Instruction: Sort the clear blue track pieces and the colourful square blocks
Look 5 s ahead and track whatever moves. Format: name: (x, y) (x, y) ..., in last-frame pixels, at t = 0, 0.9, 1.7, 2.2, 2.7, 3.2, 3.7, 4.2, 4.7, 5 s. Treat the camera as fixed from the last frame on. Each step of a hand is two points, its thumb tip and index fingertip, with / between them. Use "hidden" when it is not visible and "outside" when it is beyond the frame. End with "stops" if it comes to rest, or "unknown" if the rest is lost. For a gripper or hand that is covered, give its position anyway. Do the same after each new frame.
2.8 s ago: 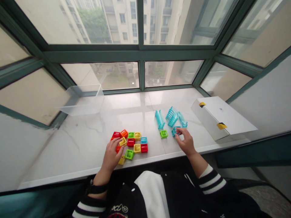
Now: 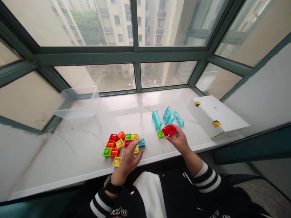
red square block: (169, 131) (185, 131) stops
left hand: (141, 150)/(142, 141) (131, 149)/(131, 144) (129, 149)/(130, 143) (128, 149)/(129, 142) (128, 149)/(128, 143) (126, 148)/(126, 143) (114, 147)/(113, 141) (122, 148)/(121, 141) (136, 146)/(137, 138) (135, 146)/(136, 139)
right hand: (166, 137)/(169, 126) (182, 133)/(185, 128) (186, 123)/(184, 125) (182, 122)/(182, 125) (181, 122)/(180, 123) (173, 131)/(172, 127) (174, 131)/(173, 126) (160, 139)/(156, 136) (145, 147)/(141, 140) (148, 146)/(145, 139)

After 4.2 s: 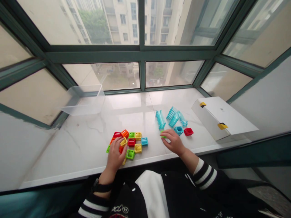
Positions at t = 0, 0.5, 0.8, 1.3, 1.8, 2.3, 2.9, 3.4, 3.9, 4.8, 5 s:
blue square block: (145, 141) (144, 141) (148, 141) (148, 139) (148, 139) (150, 140) (185, 124) (182, 127) stops
left hand: (126, 146)/(124, 139) (139, 144)/(140, 137) (137, 144)/(139, 137) (149, 146)/(145, 137) (148, 144)/(143, 138) (150, 147)/(147, 138) (139, 145)/(139, 139) (138, 146)/(138, 141) stops
right hand: (163, 139)/(159, 135) (147, 146)/(144, 138) (151, 145)/(148, 138) (148, 146)/(150, 137) (149, 145)/(148, 136) (149, 148)/(148, 134) (182, 128)/(186, 120) (179, 130)/(182, 123) (177, 132)/(181, 125) stops

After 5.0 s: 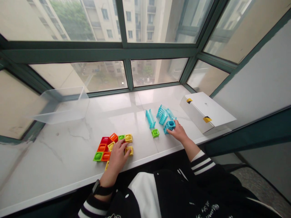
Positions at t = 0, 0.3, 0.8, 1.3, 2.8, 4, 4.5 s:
yellow square block: (130, 150) (130, 150) (130, 150) (130, 150) (144, 143) (154, 146) (161, 144)
left hand: (129, 149)/(129, 144) (129, 149)/(129, 144) (126, 148)/(126, 144) (109, 153)/(109, 148) (124, 149)/(127, 139) (136, 150)/(136, 142) (132, 149)/(133, 144)
right hand: (168, 129)/(171, 122) (168, 130)/(171, 122) (168, 130)/(171, 123) (173, 125)/(176, 118) (148, 147)/(147, 139) (156, 148)/(154, 141) (162, 146)/(161, 141)

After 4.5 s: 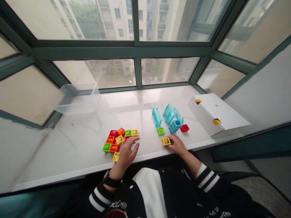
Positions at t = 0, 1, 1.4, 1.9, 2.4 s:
green square block: (127, 152) (127, 152) (127, 152) (127, 152) (138, 151)
cluster of colourful square blocks: (120, 140) (120, 140) (120, 140) (121, 140) (128, 137)
left hand: (138, 144)/(139, 139) (120, 140)/(121, 138) (113, 141)/(114, 138) (120, 143)/(119, 139) (127, 144)/(128, 140)
right hand: (167, 145)/(166, 139) (165, 146)/(164, 138) (171, 143)/(169, 139) (154, 144)/(151, 143) (142, 157)/(140, 150)

